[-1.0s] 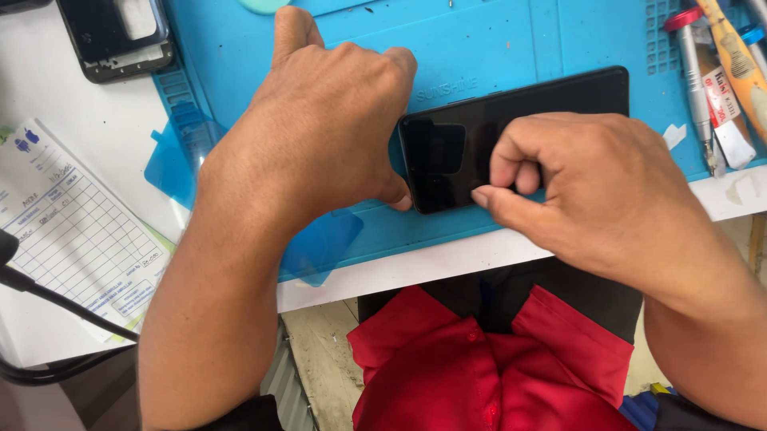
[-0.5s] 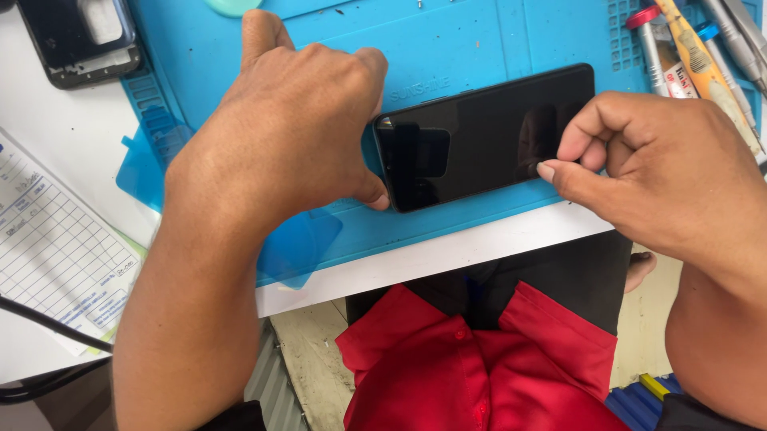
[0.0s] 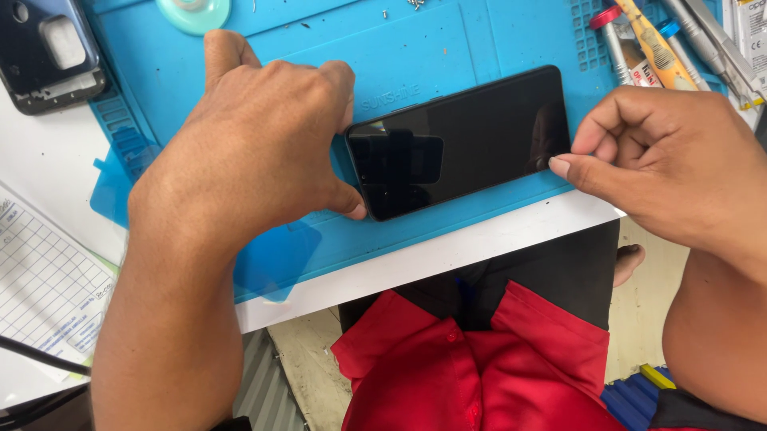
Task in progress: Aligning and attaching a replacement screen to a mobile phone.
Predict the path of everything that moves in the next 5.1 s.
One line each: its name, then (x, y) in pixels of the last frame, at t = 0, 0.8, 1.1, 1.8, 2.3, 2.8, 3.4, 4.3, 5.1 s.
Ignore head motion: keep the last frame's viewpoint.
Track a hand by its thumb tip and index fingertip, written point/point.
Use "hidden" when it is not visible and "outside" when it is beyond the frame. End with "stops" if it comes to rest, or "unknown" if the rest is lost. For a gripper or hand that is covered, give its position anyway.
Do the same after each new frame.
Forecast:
right hand: (553, 161)/(584, 164) (522, 175)/(551, 181) (534, 170)/(565, 179) (512, 174)/(538, 180) (512, 174)/(539, 179) (520, 170)/(544, 176) (517, 170)/(542, 179) (531, 175)/(556, 185) (538, 173)/(564, 187)

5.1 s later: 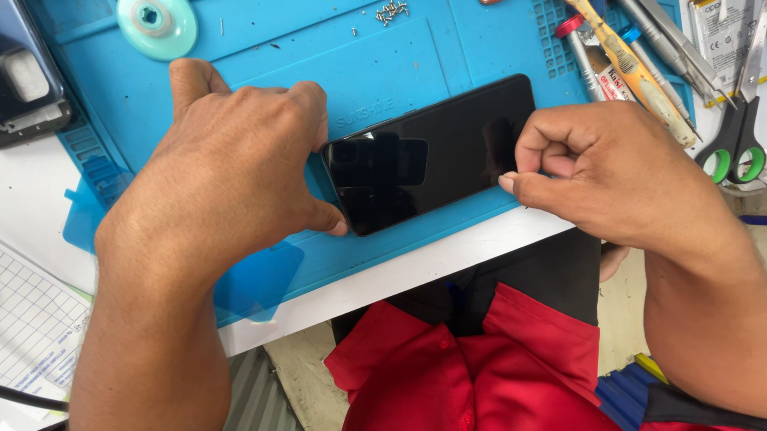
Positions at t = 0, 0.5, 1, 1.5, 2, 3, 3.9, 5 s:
left hand: (348, 239)/(293, 163) (348, 237)/(297, 161) (346, 238)/(297, 166) (346, 236)/(300, 157) (349, 245)/(305, 154) (347, 245)/(307, 157) (352, 245)/(298, 160) (369, 243)/(318, 136)
right hand: (512, 179)/(537, 192) (499, 183)/(531, 189) (473, 185)/(505, 191) (512, 170)/(545, 177) (550, 171)/(569, 132) (518, 182)/(557, 113) (497, 187)/(558, 103) (655, 225)/(651, 198)

